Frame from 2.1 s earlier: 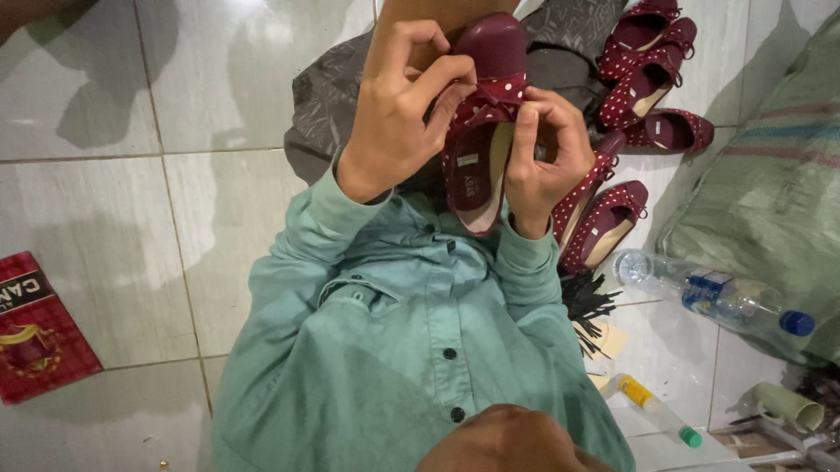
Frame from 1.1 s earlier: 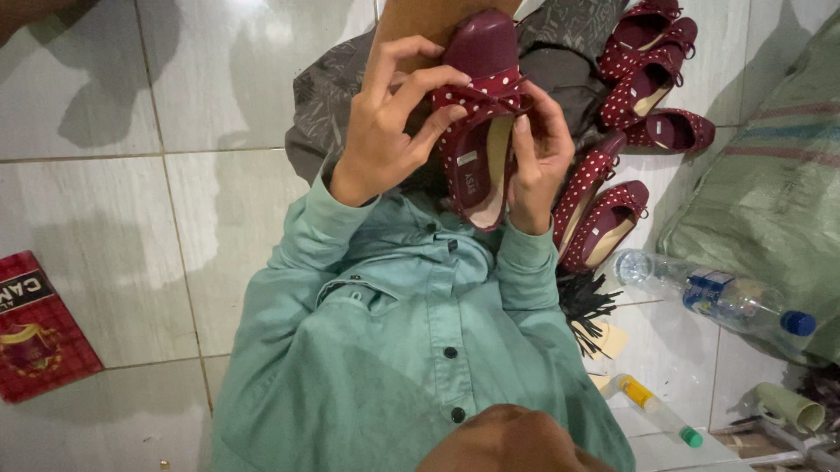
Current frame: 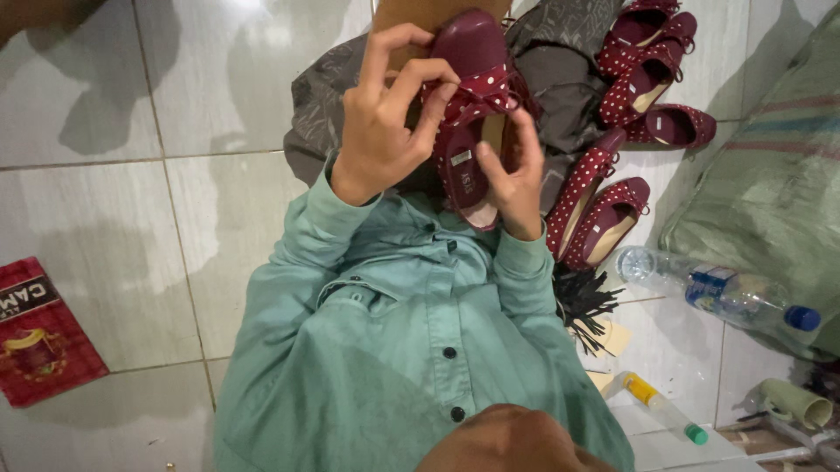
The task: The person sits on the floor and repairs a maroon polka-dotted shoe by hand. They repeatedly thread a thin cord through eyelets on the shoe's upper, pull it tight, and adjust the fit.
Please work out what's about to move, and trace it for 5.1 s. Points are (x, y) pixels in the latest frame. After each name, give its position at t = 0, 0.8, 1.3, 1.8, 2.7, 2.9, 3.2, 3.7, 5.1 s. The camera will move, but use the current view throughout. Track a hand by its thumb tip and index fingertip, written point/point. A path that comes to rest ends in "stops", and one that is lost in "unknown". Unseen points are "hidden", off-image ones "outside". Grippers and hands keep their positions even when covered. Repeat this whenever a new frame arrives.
maroon polka-dot shoe with bow: (471, 121) (604, 171) (611, 177) stops
maroon polka-dot flat shoe: hidden hidden outside outside outside (481, 24) (568, 37) (549, 153) (491, 116)
thin maroon cord: hidden hidden hidden (513, 111) (612, 131) (594, 126) (571, 132) hidden (648, 127)
left hand: (450, 82)/(444, 72) (454, 110)/(452, 99) (483, 103)/(484, 88) (507, 116)/(506, 99) (499, 21)/outside (512, 57)/(504, 48) (562, 139)/(550, 138) (513, 188)/(541, 139) (508, 157)/(504, 129)
right hand: (481, 145)/(503, 105) (618, 183)/(626, 177) (518, 117)/(520, 106) (516, 104)/(498, 115) (625, 135)/(603, 119) (611, 126)/(584, 116) (594, 128)/(565, 121) (600, 149)/(561, 126) (668, 124)/(638, 126)

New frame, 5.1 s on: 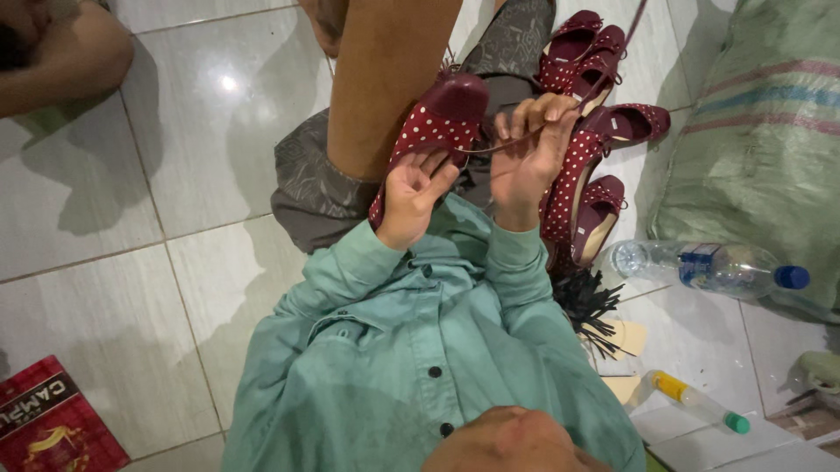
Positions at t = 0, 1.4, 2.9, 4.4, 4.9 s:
thin maroon cord: (558, 121) (475, 140) (474, 131) (482, 121) (480, 113)
left hand: (452, 171)/(444, 148) (437, 154)/(443, 141) (442, 153)/(446, 138) stops
right hand: (574, 115)/(550, 121) (458, 135)/(463, 130) (445, 124)/(455, 123) (461, 127)/(466, 124) (457, 122)/(468, 127)

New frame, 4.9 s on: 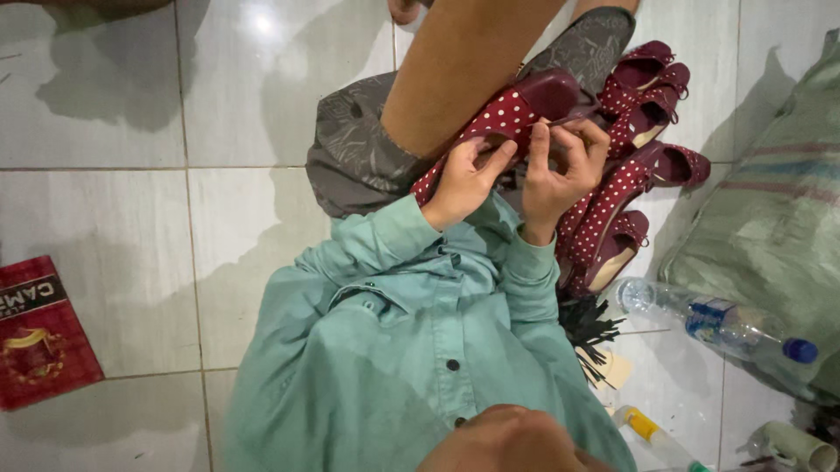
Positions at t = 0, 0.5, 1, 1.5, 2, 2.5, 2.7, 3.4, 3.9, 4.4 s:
thin maroon cord: (564, 121) (559, 118) (563, 117) (564, 121) (564, 127) (562, 124) (562, 123) (560, 123) (555, 117) (539, 130)
left hand: (510, 147)/(514, 142) (509, 145)/(517, 144) (511, 145)/(519, 140) (519, 138)/(521, 133) (519, 144)/(532, 144) (521, 143)/(526, 134) (519, 145)/(524, 136) (523, 140)/(536, 133) (504, 135)/(522, 124) (508, 205)/(500, 155)

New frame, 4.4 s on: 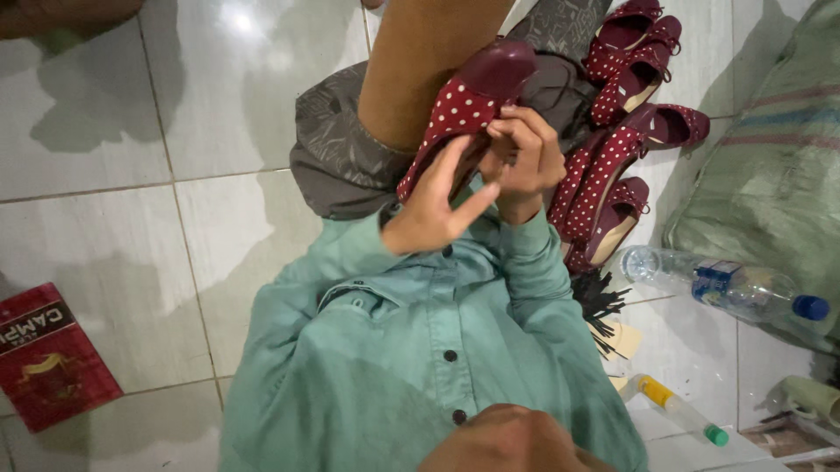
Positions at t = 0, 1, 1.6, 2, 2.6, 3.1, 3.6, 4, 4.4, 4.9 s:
maroon polka-dot flat shoe: (463, 114) (452, 123) (450, 122) (453, 120) (451, 129) stops
thin maroon cord: (509, 111) (489, 95) (490, 96) (496, 94) (515, 80) (573, 126) (541, 139) (554, 91) (525, 129) (504, 148)
left hand: (487, 192)/(474, 141) (454, 116)/(474, 92) (455, 111)/(469, 92) (459, 130)/(473, 121) (467, 128)/(475, 120) (480, 107)/(478, 81) (473, 121)/(483, 114) (488, 108)/(499, 95) (478, 113)/(505, 113) (469, 104)/(494, 96)
right hand: (505, 116)/(506, 122) (476, 105)/(482, 106) (479, 119)/(485, 127) (480, 132)/(486, 138) (602, 43)/(570, 22) (735, 132)/(664, 158) (605, 192)/(616, 157) (671, 127)/(639, 107) (569, 102)/(513, 109) (509, 196)/(518, 162)

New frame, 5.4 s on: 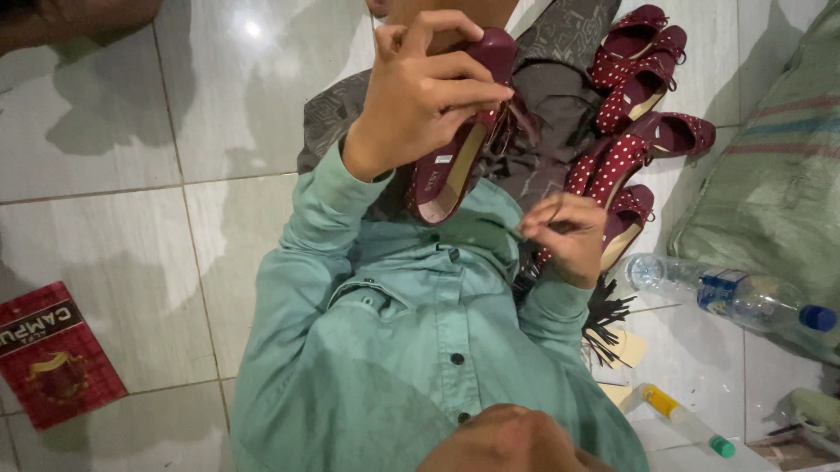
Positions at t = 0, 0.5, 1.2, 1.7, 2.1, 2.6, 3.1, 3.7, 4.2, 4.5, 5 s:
thin maroon cord: (532, 147) (521, 159) (498, 153) (495, 124) (486, 140) (488, 113) (499, 137) (491, 112) (483, 123) stops
left hand: (478, 102)/(499, 96) (492, 107)/(490, 103) (496, 110)/(486, 103) (484, 99)/(486, 88) (483, 100)/(482, 88) (483, 100)/(487, 83) (485, 94)/(483, 79) (486, 91)/(489, 78) (482, 91)/(479, 80) (476, 88)/(473, 76) (473, 83)/(467, 79)
right hand: (523, 227)/(529, 221) (480, 162)/(483, 162) (467, 149)/(474, 130) (476, 113)/(512, 103) (479, 107)/(500, 96) (496, 136)/(507, 129) (518, 188)/(521, 187) (479, 119)/(491, 107) (490, 131)/(495, 120) (484, 137)/(498, 129) (458, 127)/(489, 103)

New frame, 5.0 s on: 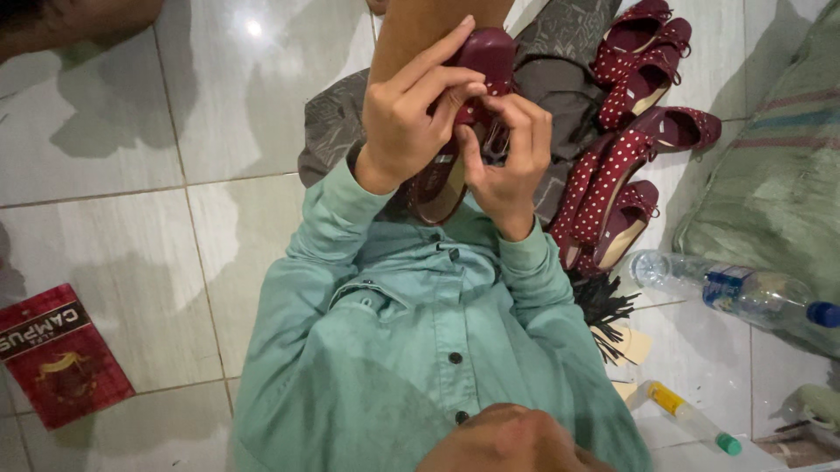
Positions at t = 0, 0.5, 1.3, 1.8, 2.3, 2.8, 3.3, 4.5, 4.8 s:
thin maroon cord: (488, 121) (490, 121) (498, 107) (499, 110) (498, 112) (493, 111) (498, 117) (495, 109) (494, 107)
left hand: (476, 80)/(470, 77) (483, 70)/(465, 64) (489, 92)/(478, 88) (493, 98)/(478, 93) (493, 96)/(478, 89) (487, 74)/(475, 72) (490, 82)/(490, 59) (476, 98)/(495, 64) (478, 99)/(495, 63)
right hand: (461, 125)/(492, 100) (463, 126)/(492, 101) (489, 108)/(499, 101) (492, 124)/(497, 123) (493, 126)/(505, 112) (494, 126)/(506, 113) (507, 120)/(516, 113) (505, 111)/(510, 103) (506, 105)/(512, 93)

